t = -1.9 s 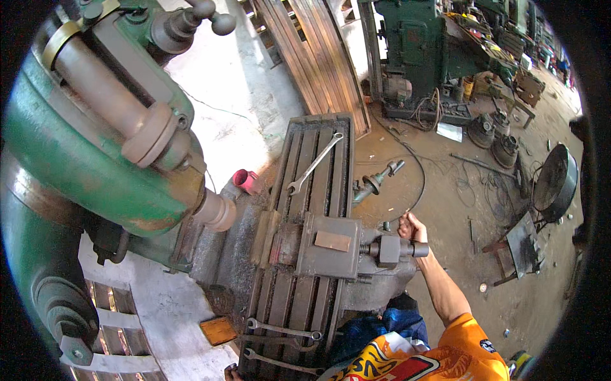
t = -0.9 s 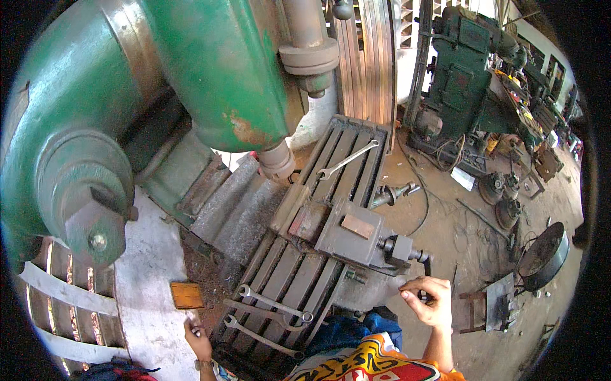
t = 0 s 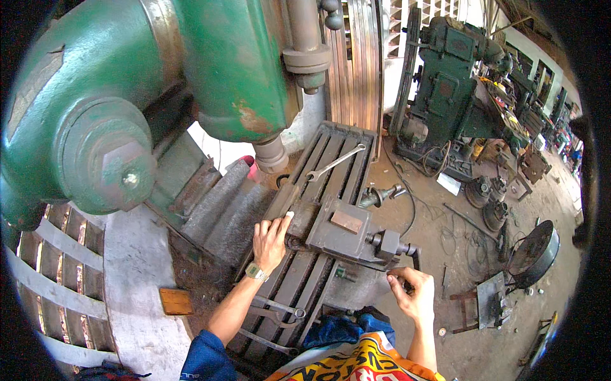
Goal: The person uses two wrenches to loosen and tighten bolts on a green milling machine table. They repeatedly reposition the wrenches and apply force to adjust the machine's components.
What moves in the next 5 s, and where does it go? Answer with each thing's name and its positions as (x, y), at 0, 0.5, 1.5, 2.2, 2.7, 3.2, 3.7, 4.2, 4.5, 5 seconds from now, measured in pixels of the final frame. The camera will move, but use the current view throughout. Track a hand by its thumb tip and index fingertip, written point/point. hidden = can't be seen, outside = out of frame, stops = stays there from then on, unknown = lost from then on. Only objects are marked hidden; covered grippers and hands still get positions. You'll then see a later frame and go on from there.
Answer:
large silver combination wrench: (265, 342) (265, 342) (265, 342) (265, 342) (251, 335) (259, 334) (298, 331) (294, 282) (295, 283) (298, 272)
left hand: (282, 234)/(287, 215) (283, 234)/(291, 218) (227, 273)/(203, 253) (210, 315)/(180, 304) (232, 344)/(211, 339) (215, 340)/(199, 331) (206, 317)/(195, 305) (208, 321)/(199, 309) (211, 323)/(201, 311) (211, 325)/(202, 313)
right hand: (390, 279)/(393, 276) (392, 280)/(395, 278) (398, 280)/(400, 278) (331, 327)/(330, 321) (281, 346)/(279, 331) (287, 351)/(285, 336) (303, 350)/(311, 338) (294, 293)/(303, 283) (295, 301)/(303, 292) (299, 291)/(306, 282)

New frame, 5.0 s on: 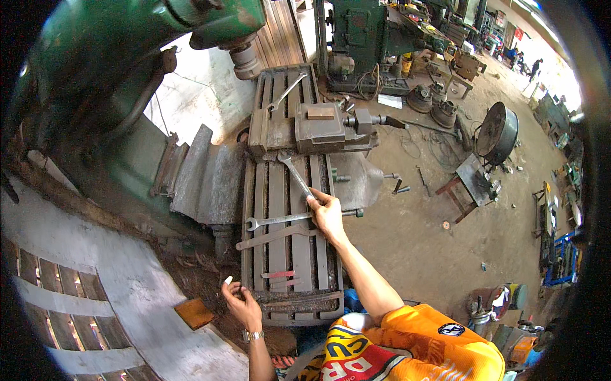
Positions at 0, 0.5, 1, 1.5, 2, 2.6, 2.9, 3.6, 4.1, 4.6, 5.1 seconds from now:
large silver combination wrench: (299, 180) (306, 178) (280, 239) (288, 255) stops
silver combination wrench: (283, 219) (283, 219) (283, 219) (283, 215) (288, 207) (299, 187) (294, 184) (283, 181) stops
right hand: (308, 200)/(309, 192) (318, 196)/(319, 202) (306, 242)/(307, 236) (304, 218)/(303, 207) (309, 212)/(315, 203) (300, 207)/(303, 193) (292, 207)/(298, 193) (274, 199)/(285, 182) (282, 206)/(293, 186) (272, 204)/(290, 184) (274, 204)/(292, 181)

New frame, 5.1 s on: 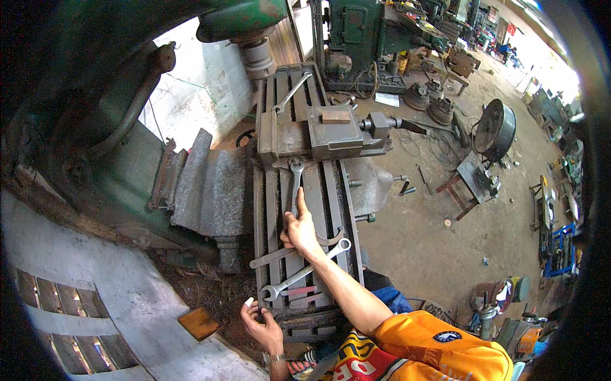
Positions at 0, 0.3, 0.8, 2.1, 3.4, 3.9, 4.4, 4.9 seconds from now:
silver combination wrench: (296, 192) (297, 193) (297, 193) (291, 196) (329, 180) (331, 173) stops
right hand: (287, 216)/(304, 190) (291, 216)/(306, 189) (290, 216)/(306, 190) (295, 211)/(284, 203) (342, 193)/(340, 181) (357, 161)/(356, 161) (378, 155)/(373, 157) (352, 172)/(360, 179)

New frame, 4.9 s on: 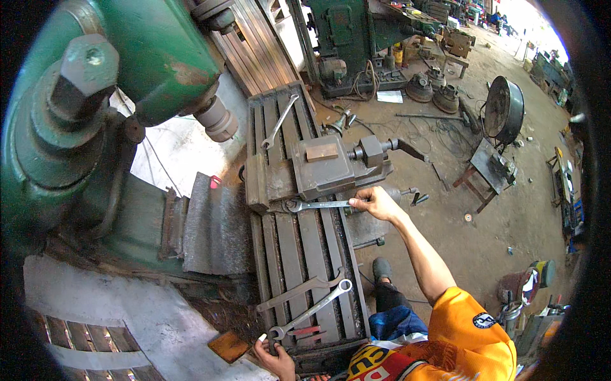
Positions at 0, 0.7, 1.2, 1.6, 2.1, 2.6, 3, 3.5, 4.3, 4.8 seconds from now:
large silver combination wrench: (312, 311) (312, 311) (312, 311) (312, 311) (312, 311) (312, 311) (312, 311) (312, 311) (316, 311) (338, 301)
silver combination wrench: (326, 205) (328, 208) (336, 205) (318, 235) (302, 238) stops
left hand: (278, 345)/(262, 337) (276, 344)/(263, 337) (277, 344)/(264, 338) (277, 343)/(264, 337) (279, 344)/(261, 338) (279, 342)/(262, 336) (289, 323)/(281, 313) (304, 243)/(306, 240) (308, 235)/(312, 233) (306, 236)/(310, 235)
right hand: (351, 204)/(362, 207) (353, 212)/(360, 220) (361, 203)/(367, 212) (339, 253)/(337, 264) (313, 261)/(314, 272) (301, 259)/(309, 259) (304, 257)/(309, 264) (308, 253)/(308, 250) (331, 305)/(329, 297) (348, 297)/(351, 288)

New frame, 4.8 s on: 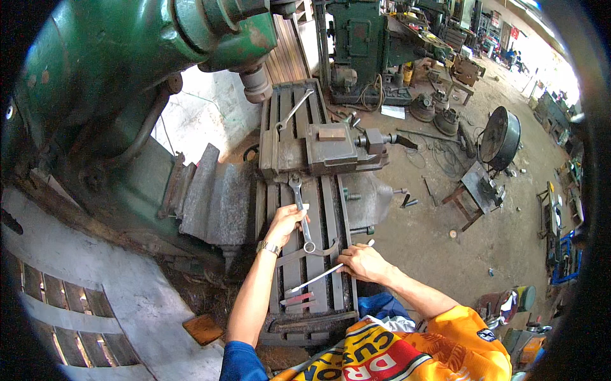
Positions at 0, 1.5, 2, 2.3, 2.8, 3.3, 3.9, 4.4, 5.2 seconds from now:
large silver combination wrench: (329, 271) (331, 248) (335, 265) (333, 261) (336, 266) (334, 258) (338, 270) (340, 252) (341, 248)
right hand: (339, 271)/(342, 263) (341, 253)/(346, 246) (342, 257)/(347, 250) (342, 257)/(346, 249) (343, 261)/(348, 253) (343, 261)/(348, 252) (347, 265)/(352, 257) (348, 258)/(356, 251) (348, 258)/(356, 250)

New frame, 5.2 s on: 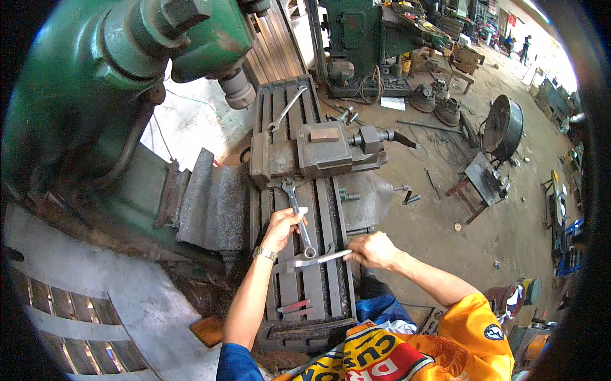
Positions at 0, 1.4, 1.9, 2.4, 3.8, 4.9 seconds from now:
large silver combination wrench: (337, 254) (357, 275) (385, 260) (386, 269) (342, 299) (324, 289)
silver combination wrench: (300, 218) (295, 214) (302, 210) (289, 223) (265, 207) (268, 207)
left hand: (301, 214)/(306, 212) (302, 224)/(310, 224) (312, 222)/(317, 225) (290, 236)/(300, 233) (252, 219)/(256, 226) (256, 218)/(262, 224)
right hand: (346, 263)/(354, 254) (369, 288)/(373, 285) (387, 276)/(385, 287) (391, 284)/(390, 284) (358, 305)/(361, 300) (337, 297)/(342, 293)

